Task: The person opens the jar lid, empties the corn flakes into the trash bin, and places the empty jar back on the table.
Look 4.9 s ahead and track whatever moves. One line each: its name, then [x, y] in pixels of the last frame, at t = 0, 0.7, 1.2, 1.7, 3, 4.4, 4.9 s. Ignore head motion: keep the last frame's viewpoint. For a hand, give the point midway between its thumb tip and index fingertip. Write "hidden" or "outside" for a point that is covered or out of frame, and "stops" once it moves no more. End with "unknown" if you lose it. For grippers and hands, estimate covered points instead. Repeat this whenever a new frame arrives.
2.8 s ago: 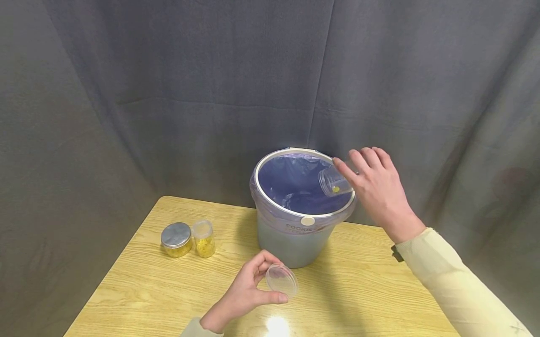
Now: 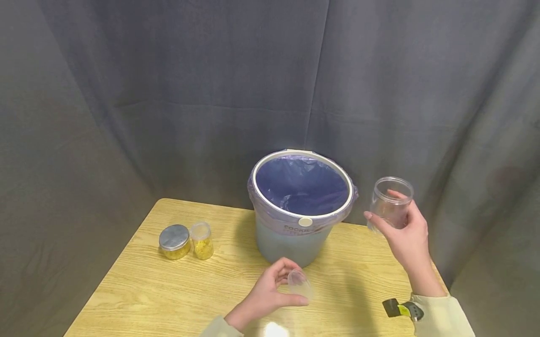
large clear plastic jar: [389, 204] [383, 241] [373, 263] [368, 279] [367, 289] stops
large clear round lid: [300, 286] [319, 303] [322, 304] [330, 306] [335, 302] stops
left hand: [303, 278] [319, 292] [323, 295] [332, 298] [330, 292] [308, 265] [286, 256]
right hand: [373, 202] [368, 236] [360, 256] [357, 268] [359, 280] [362, 260] [355, 258]

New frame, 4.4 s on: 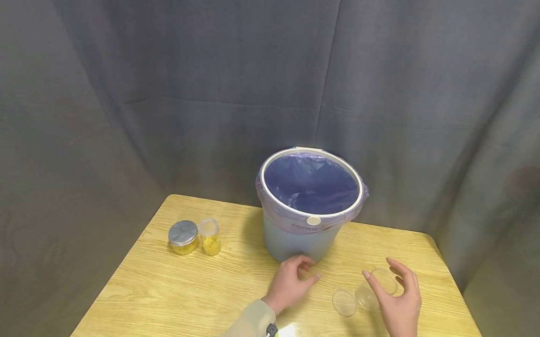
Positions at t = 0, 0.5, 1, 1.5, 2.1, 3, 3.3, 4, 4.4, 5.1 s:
small clear jar of corn flakes: [211, 239] [211, 239] [211, 239] [211, 239] [211, 239] [211, 239] [213, 239] [215, 239] [223, 236] [246, 246]
small translucent round lid: [208, 227] [208, 227] [208, 227] [208, 227] [208, 227] [208, 227] [210, 226] [212, 226] [220, 224] [244, 233]
left hand: [316, 264] [293, 255] [266, 244] [238, 241] [221, 231] [219, 221] [221, 224] [222, 225] [231, 221] [255, 236]
right hand: [371, 261] [364, 259] [346, 258] [322, 262] [297, 268] [284, 277] [283, 277] [274, 278] [276, 276] [275, 271]

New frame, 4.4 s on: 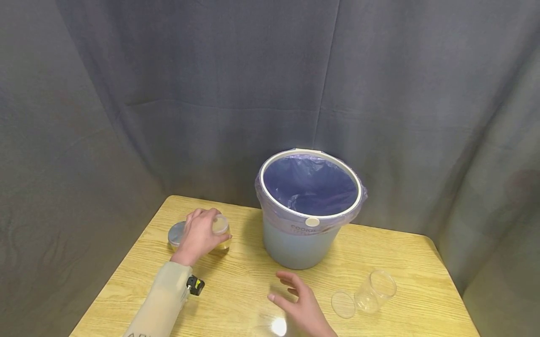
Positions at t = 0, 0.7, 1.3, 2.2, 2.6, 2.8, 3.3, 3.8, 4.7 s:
small clear jar of corn flakes: [222, 237] [245, 246] [269, 267] [290, 282] stops
small translucent round lid: [219, 225] [243, 234] [267, 251] [289, 268] stops
left hand: [230, 222] [254, 236] [279, 256] [299, 271] [297, 270] [298, 271] [299, 271] [300, 270] [301, 264]

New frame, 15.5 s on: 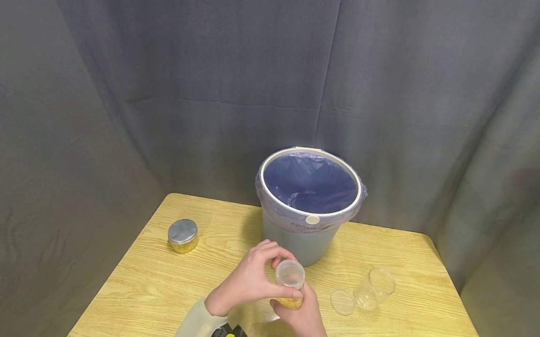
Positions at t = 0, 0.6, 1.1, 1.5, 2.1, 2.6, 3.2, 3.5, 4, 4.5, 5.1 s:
small clear jar of corn flakes: [290, 289] [291, 291] [294, 288] [304, 281] [319, 272] [332, 259] [352, 237] [360, 226] [365, 209] [362, 200] [357, 194]
small translucent round lid: [290, 273] [289, 266] [286, 262] [284, 259] [281, 262] [280, 264] [280, 266] [280, 268] stops
left hand: [298, 274] [298, 264] [294, 259] [290, 255] [285, 260] [283, 262] [283, 263] [283, 264] [284, 266] stops
right hand: [276, 280] [277, 284] [281, 282] [290, 276] [304, 268] [316, 255] [337, 235] [345, 226] [355, 216] [355, 207] [354, 200]

